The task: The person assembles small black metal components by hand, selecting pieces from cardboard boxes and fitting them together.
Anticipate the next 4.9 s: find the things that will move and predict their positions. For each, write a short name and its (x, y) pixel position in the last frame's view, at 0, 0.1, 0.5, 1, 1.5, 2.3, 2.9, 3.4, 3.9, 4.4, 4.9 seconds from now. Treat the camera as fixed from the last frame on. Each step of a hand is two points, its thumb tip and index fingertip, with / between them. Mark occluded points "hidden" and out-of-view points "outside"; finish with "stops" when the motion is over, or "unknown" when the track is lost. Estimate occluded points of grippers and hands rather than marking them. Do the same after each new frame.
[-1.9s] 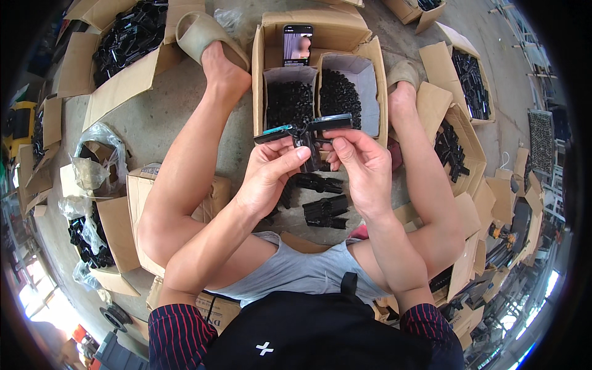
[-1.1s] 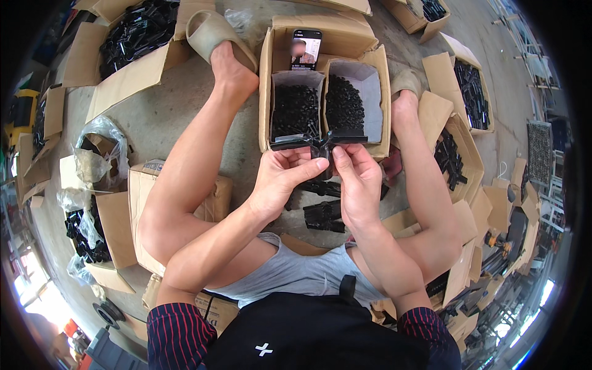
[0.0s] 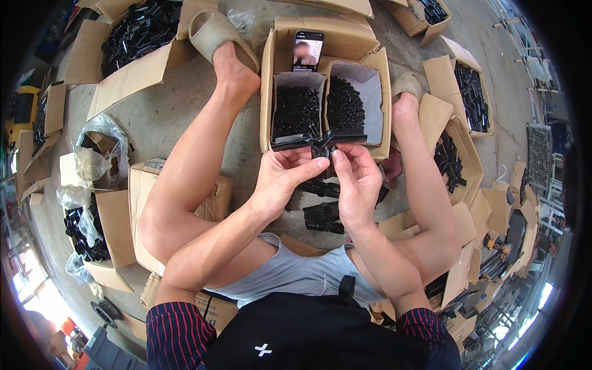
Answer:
black metal pipe joint assembly: (320, 145) (320, 145) (322, 149) (328, 167) (321, 151) (319, 150) (290, 116) stops
left hand: (323, 162)/(322, 151) (323, 165)/(323, 151) (328, 174)/(324, 150) (333, 191)/(329, 155) (327, 174)/(322, 151) (310, 151)/(320, 149) (280, 125)/(285, 121) (288, 132)/(279, 126) (295, 138)/(283, 128) stops
right hand: (336, 154)/(336, 146) (336, 154)/(336, 146) (342, 161)/(340, 148) (349, 178)/(348, 162) (335, 172)/(336, 156) (324, 148)/(320, 146) (339, 105)/(338, 99) (326, 120)/(325, 110) (305, 126)/(307, 118) (306, 124)/(304, 121) (304, 127)/(303, 124)

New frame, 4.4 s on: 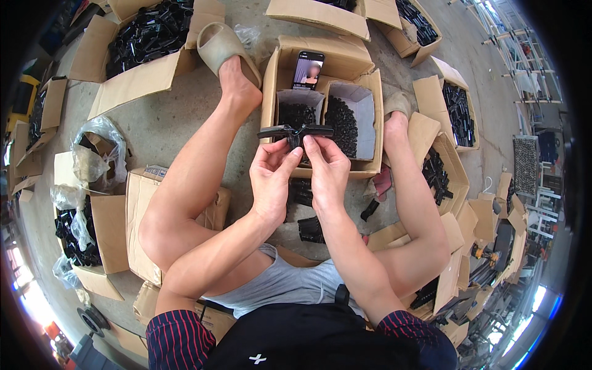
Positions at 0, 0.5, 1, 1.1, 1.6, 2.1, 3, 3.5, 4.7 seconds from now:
black metal pipe joint assembly: (295, 135) (293, 134) (293, 135) (293, 135) (294, 135) (296, 136) (296, 138) (314, 146) (333, 157)
left hand: (298, 152)/(288, 144) (296, 152)/(285, 144) (296, 152)/(286, 144) (296, 152)/(286, 144) (297, 152)/(287, 145) (298, 152)/(288, 144) (299, 153)/(288, 147) (317, 159)/(306, 150) (335, 175)/(323, 166)
right hand: (308, 138)/(306, 136) (305, 141)/(304, 139) (307, 139)/(304, 135) (307, 139)/(304, 138) (307, 140)/(305, 139) (309, 139)/(306, 140) (310, 142)/(307, 142) (331, 151)/(327, 143) (345, 169)/(344, 160)

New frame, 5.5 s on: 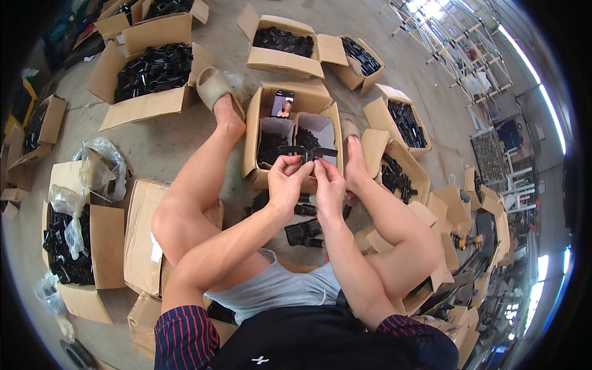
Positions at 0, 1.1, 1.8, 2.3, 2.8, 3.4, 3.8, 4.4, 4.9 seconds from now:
black metal pipe joint assembly: (308, 154) (294, 162) (307, 159) (279, 136) (286, 145) (285, 147) (284, 148) (301, 159) (298, 153)
black metal clamp half: hidden hidden (302, 199) (302, 199) (298, 203) (299, 195) (320, 181) (320, 155) (314, 154)
left hand: (310, 163)/(300, 159) (296, 170)/(288, 165) (294, 147)/(300, 150) (284, 142)/(281, 127) (289, 140)/(288, 133) (287, 141)/(288, 137) (289, 144)/(290, 142) (302, 155)/(304, 153) (297, 151)/(297, 142)
right hand: (317, 163)/(315, 160) (303, 163)/(301, 163) (321, 162)/(318, 157) (305, 212)/(306, 199) (305, 218)/(307, 205) (307, 215)/(305, 212) (326, 200)/(328, 191) (314, 186)/(317, 178) (314, 184)/(316, 172)

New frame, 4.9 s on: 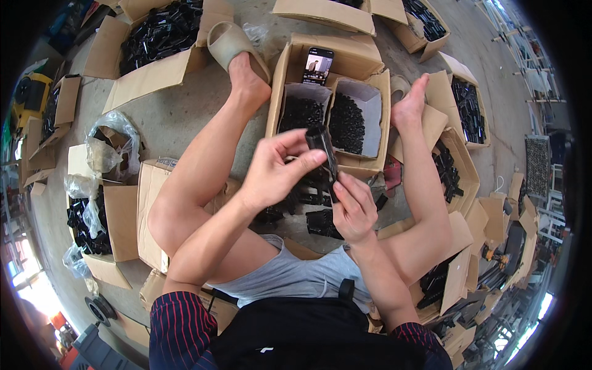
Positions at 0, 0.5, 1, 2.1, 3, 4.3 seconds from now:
black metal pipe joint assembly: (323, 151) (229, 94) (249, 102) (303, 134) (318, 149) (309, 150)
black metal clamp half: (333, 182) (243, 115) (242, 119) (303, 172) hidden hidden
left hand: (319, 154)/(322, 135) (232, 100)/(230, 79) (255, 108)/(250, 89) (302, 133)/(308, 127) (310, 140)/(318, 145) (301, 146)/(312, 150)
right hand: (341, 188)/(343, 180) (310, 120)/(304, 115) (300, 115)/(303, 108) (314, 136)/(317, 126) (328, 147)/(330, 136) (350, 125)/(348, 122)

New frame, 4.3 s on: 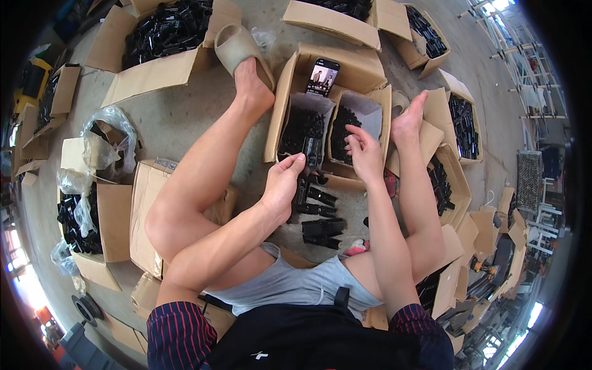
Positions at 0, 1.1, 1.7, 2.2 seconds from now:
right hand: (350, 138)/(349, 135) (330, 172)/(330, 164) (331, 171)/(331, 164) (326, 166)/(335, 166)

